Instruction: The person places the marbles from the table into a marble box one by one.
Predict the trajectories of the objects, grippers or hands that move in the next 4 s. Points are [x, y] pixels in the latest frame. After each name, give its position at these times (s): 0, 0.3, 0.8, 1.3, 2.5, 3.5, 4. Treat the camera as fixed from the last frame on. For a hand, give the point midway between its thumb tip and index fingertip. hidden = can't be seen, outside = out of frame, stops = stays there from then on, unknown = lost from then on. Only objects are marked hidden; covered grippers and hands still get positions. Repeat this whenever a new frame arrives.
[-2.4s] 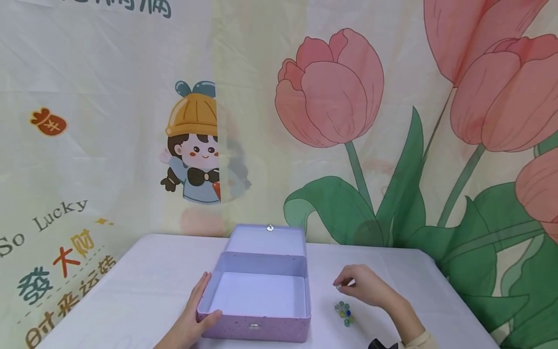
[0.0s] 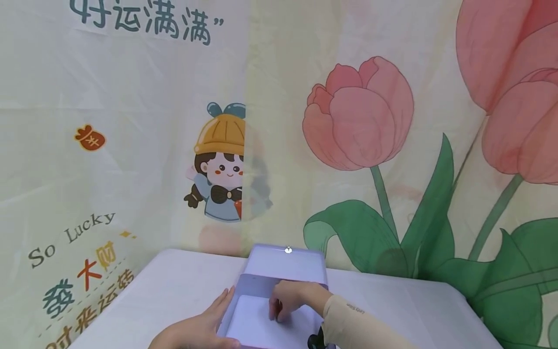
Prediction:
teal glass marble: [374, 342] [374, 342] [374, 342] [374, 342] [375, 335] [374, 330] [346, 303]
right hand: [262, 314] [267, 299] [335, 305] [354, 327] [355, 328] [354, 325] [327, 300]

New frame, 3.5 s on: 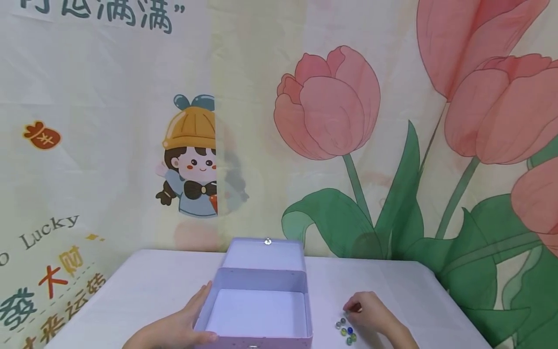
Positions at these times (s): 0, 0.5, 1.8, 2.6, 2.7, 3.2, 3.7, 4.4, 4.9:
teal glass marble: [346, 312] [317, 289] [250, 312] [229, 304] [229, 304] [229, 304] [229, 304] hidden hidden
right hand: [330, 309] [303, 288] [248, 309] [262, 287] [277, 286] [332, 322] [334, 334] [334, 338] [338, 338]

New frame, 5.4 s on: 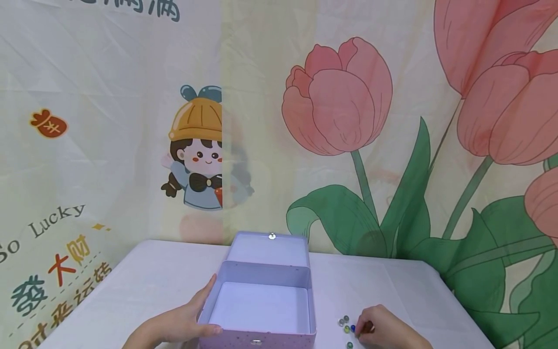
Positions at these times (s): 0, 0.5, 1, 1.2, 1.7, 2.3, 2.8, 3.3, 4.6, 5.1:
yellow-green glass marble: [357, 335] [356, 334] [352, 331] [349, 330] [345, 328] [339, 322] [324, 309] [297, 289] [253, 302] [253, 311]
right hand: [342, 334] [340, 332] [335, 331] [332, 330] [328, 326] [322, 320] [307, 306] [280, 287] [244, 297] [243, 306]

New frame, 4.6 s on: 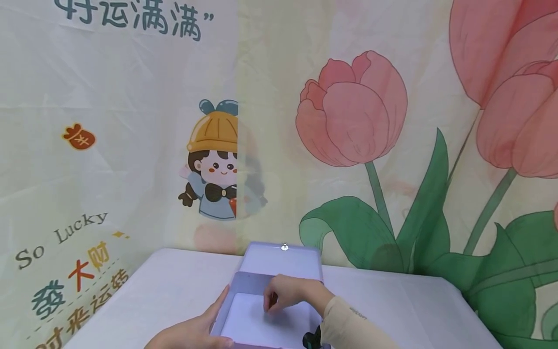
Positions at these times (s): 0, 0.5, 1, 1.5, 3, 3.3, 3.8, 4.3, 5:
right hand: [256, 309] [256, 318] [262, 300] [322, 313] [351, 341] [352, 342] [353, 342] [352, 343] [347, 338]

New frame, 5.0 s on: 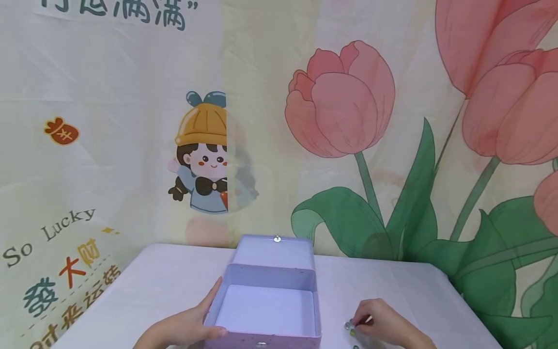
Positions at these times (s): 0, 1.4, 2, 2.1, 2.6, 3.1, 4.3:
dark blue glass marble: [355, 326] [284, 311] [273, 306] [271, 305] [267, 311] [265, 316] [233, 310]
right hand: [337, 325] [274, 308] [262, 305] [260, 305] [257, 309] [255, 312] [327, 293]

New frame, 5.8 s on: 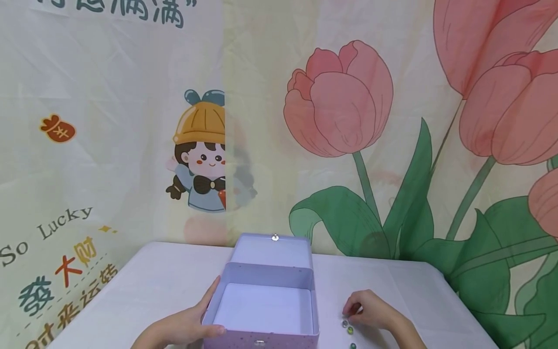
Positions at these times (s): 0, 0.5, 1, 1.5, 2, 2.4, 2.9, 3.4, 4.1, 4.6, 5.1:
gray-green glass marble: [346, 317] [346, 318] [347, 318] [345, 314] [339, 311] [332, 302] [312, 293] [268, 294] [251, 305] [248, 314] [249, 311]
right hand: [331, 315] [333, 317] [333, 317] [331, 314] [322, 310] [315, 303] [295, 293] [255, 295] [237, 305] [237, 310] [243, 287]

